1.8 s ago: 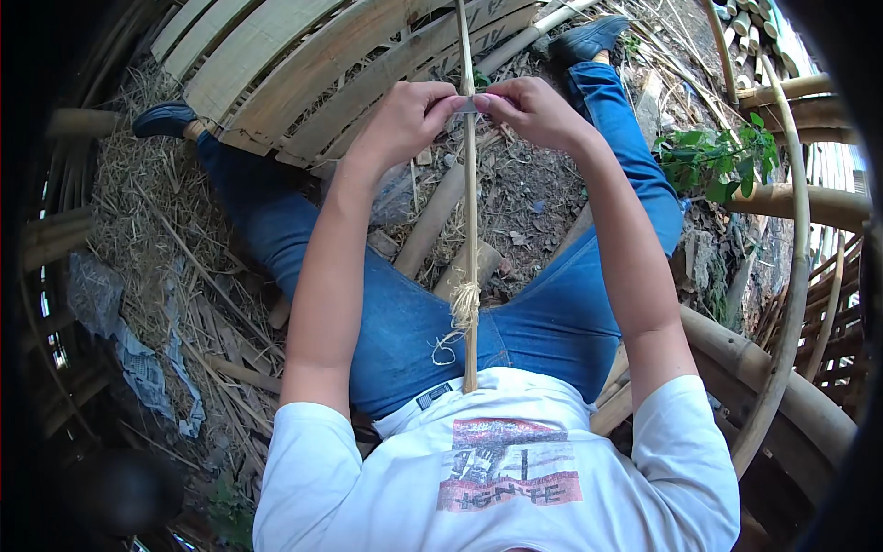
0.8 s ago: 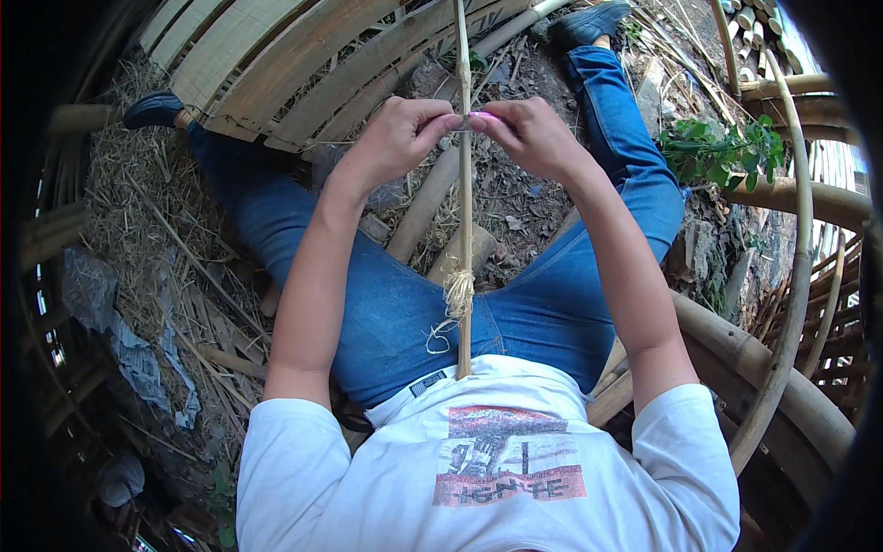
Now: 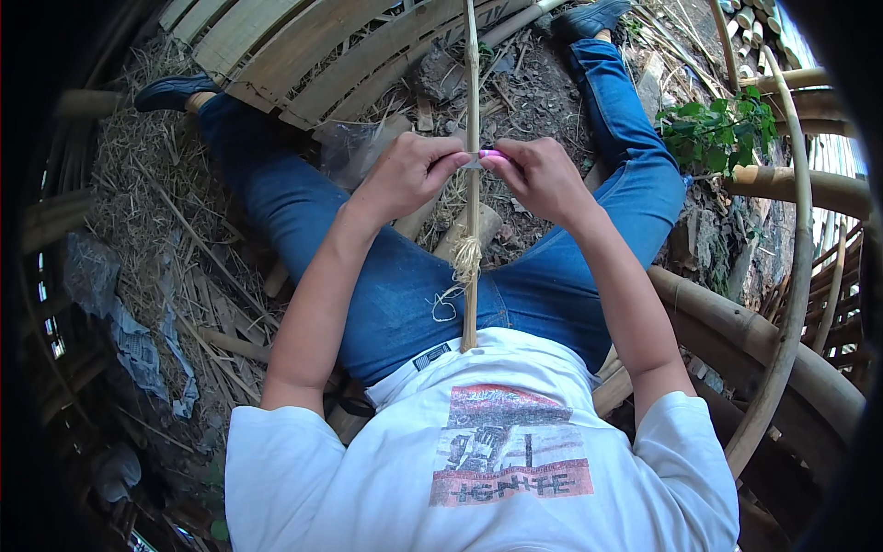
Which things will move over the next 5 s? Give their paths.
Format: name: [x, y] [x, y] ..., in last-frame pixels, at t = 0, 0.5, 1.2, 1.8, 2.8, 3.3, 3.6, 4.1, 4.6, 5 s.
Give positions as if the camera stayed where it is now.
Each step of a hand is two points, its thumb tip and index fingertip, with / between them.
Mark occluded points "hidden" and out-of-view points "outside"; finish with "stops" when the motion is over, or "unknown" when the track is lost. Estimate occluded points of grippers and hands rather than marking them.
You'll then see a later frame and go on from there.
small pink-handled knife: [480, 157] [481, 191] [480, 225] [480, 107] [482, 87] [482, 141] [480, 163] [477, 162] [477, 71] [481, 71]
thin bamboo stick: [473, 174] [474, 171] [471, 171] [472, 160] [473, 177] [472, 176] [469, 169] [468, 156] [470, 152] [469, 162]
left hand: [467, 152]/[461, 152] [466, 189]/[451, 191] [461, 222]/[455, 224] [472, 105]/[461, 110] [471, 83]/[468, 87] [473, 137]/[472, 140] [470, 161]/[465, 164] [465, 159]/[463, 161] [466, 66]/[466, 68] [464, 68]/[466, 69]
right hand: [483, 157]/[497, 160] [482, 192]/[500, 195] [480, 222]/[493, 229] [484, 108]/[497, 116] [483, 88]/[488, 89] [481, 141]/[489, 144] [480, 164]/[494, 167] [482, 161]/[488, 162] [478, 66]/[483, 61] [477, 67]/[483, 58]

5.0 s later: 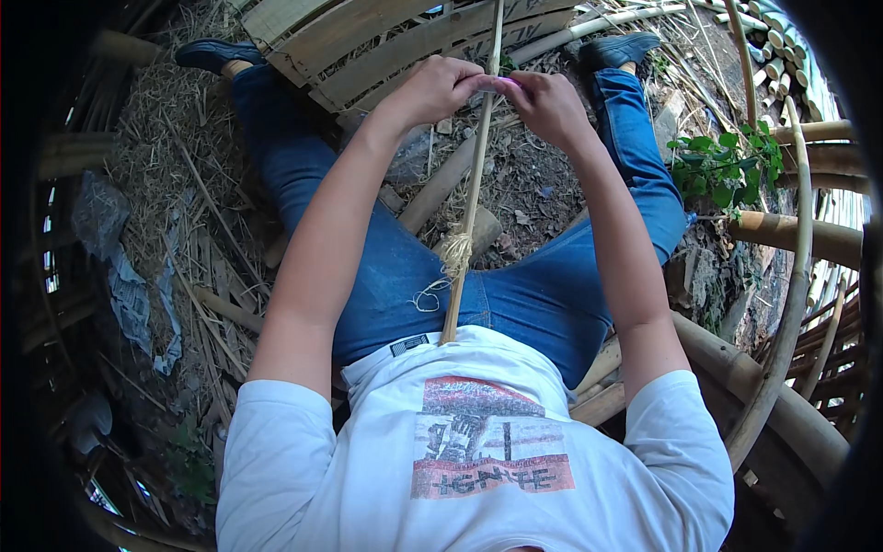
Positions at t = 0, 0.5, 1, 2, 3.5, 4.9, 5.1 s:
small pink-handled knife: [501, 83] [496, 100] [490, 136] [473, 195] [494, 84] [472, 209] [480, 165]
left hand: [485, 78]/[487, 80] [482, 93]/[487, 96] [476, 128]/[478, 131] [459, 192]/[454, 195] [483, 82]/[486, 88] [458, 195]/[444, 197] [465, 161]/[459, 168]
right hand: [497, 79]/[505, 72] [492, 98]/[497, 95] [486, 134]/[490, 133] [475, 196]/[488, 200] [491, 79]/[510, 81] [473, 210]/[485, 215] [480, 165]/[493, 170]

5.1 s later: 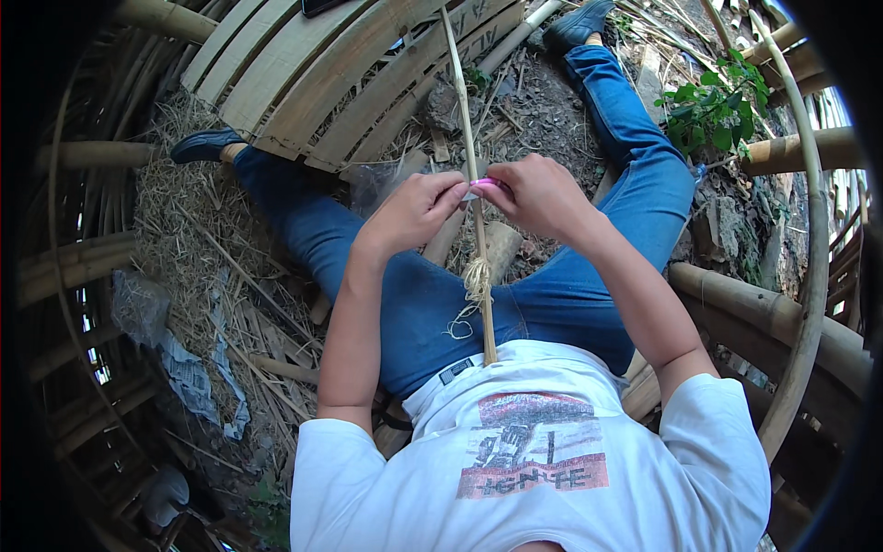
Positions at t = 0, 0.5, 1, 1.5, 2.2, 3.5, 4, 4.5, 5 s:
small pink-handled knife: [480, 186] [473, 98] [468, 103] [469, 105] [482, 119] [486, 246] [477, 114] [470, 109] [482, 132]
thin bamboo stick: [475, 185] [479, 182] [479, 183] [481, 187] [489, 194] [477, 193] [485, 194] [487, 197] [491, 199]
left hand: [465, 187]/[462, 194] [458, 102]/[468, 111] [459, 103]/[461, 122] [459, 105]/[463, 126] [471, 118]/[489, 129] [475, 246]/[469, 258] [466, 118]/[474, 123] [462, 107]/[469, 122] [471, 134]/[483, 146]
right hand: [478, 187]/[493, 186] [466, 99]/[484, 94] [465, 100]/[486, 96] [466, 102]/[487, 97] [475, 119]/[500, 117] [486, 249]/[506, 248] [472, 112]/[489, 107] [465, 102]/[488, 94] [474, 131]/[499, 123]

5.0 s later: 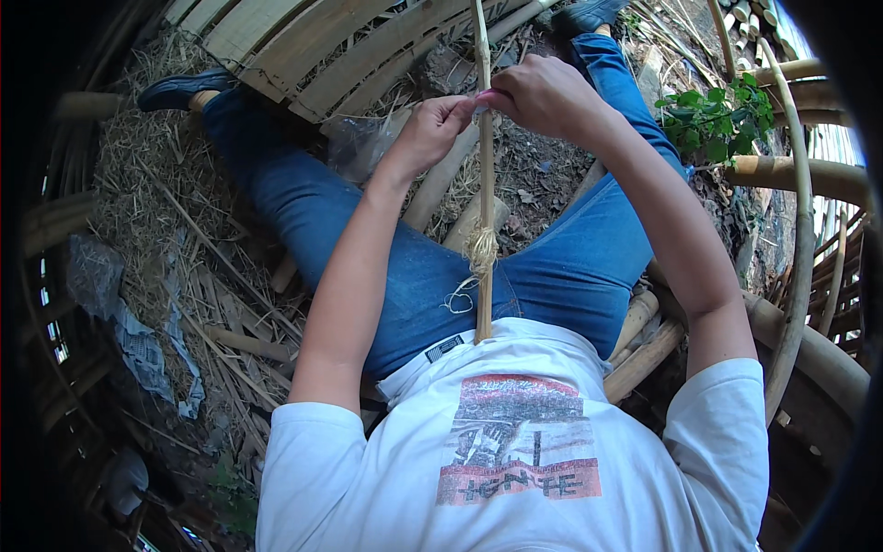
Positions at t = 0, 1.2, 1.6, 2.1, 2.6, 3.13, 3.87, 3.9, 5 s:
small pink-handled knife: [487, 97] [485, 211] [480, 106] [474, 49] [476, 55] [484, 59] [473, 73] [475, 77] [474, 140]
thin bamboo stick: [487, 167] [478, 157] [473, 158] [466, 162] [466, 161] [472, 162] [465, 163] [465, 163] [465, 174]
left hand: [476, 97]/[483, 112] [471, 209]/[451, 223] [465, 103]/[455, 108] [462, 47]/[457, 46] [463, 51]/[457, 48] [471, 52]/[463, 47] [461, 68]/[456, 66] [461, 73]/[455, 72] [460, 135]/[447, 132]
right hand: [481, 94]/[506, 91] [485, 214]/[504, 212] [481, 105]/[488, 107] [472, 50]/[477, 41] [477, 53]/[483, 52] [479, 59]/[494, 62] [471, 76]/[474, 78] [472, 80]/[474, 81] [468, 140]/[474, 148]

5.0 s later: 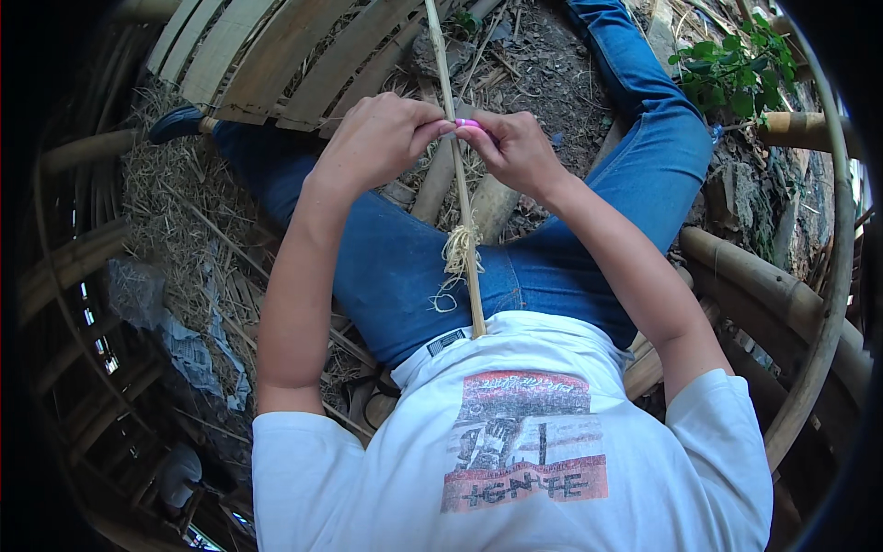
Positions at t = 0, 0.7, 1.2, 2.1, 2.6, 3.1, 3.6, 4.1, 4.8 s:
small pink-handled knife: [462, 124] [468, 160] [478, 221] [434, 43] [439, 44] [438, 61] [446, 77] [451, 103] [464, 140]
left hand: [444, 122]/[433, 121] [453, 162]/[446, 164] [461, 217]/[451, 218] [422, 39]/[416, 40] [426, 35]/[421, 33] [427, 51]/[422, 50] [430, 76]/[423, 76] [433, 101]/[428, 103] [446, 139]/[440, 141]
right hand: [455, 126]/[466, 132] [466, 165]/[482, 172] [478, 218]/[493, 223] [432, 39]/[436, 38] [437, 38]/[439, 40] [439, 53]/[444, 59] [442, 75]/[451, 81] [446, 98]/[462, 103] [458, 138]/[478, 142]

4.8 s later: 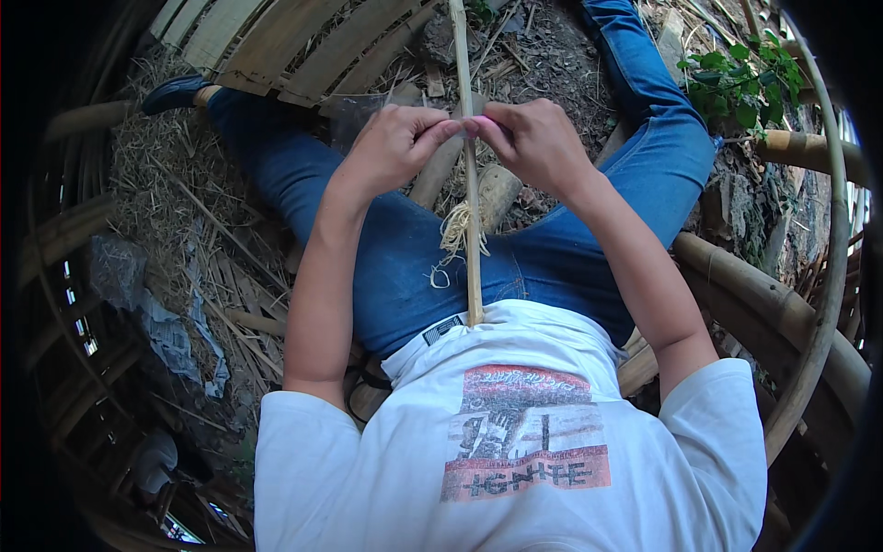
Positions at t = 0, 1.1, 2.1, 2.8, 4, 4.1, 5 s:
small pink-handled knife: [472, 126] [464, 32] [467, 63] [460, 102] [462, 20] [464, 15] [474, 41]
thin bamboo stick: [470, 155] [468, 138] [466, 138] [459, 140] [472, 139] [476, 141] [477, 146]
left hand: [453, 123]/[446, 125] [450, 30]/[445, 31] [453, 56]/[448, 56] [446, 96]/[438, 96] [448, 17]/[444, 19] [448, 14]/[445, 15] [459, 43]/[457, 42]
right hand: [467, 123]/[485, 129] [464, 29]/[466, 32] [468, 57]/[470, 62] [459, 94]/[467, 104] [460, 14]/[468, 11] [461, 9]/[468, 5] [474, 39]/[477, 39]

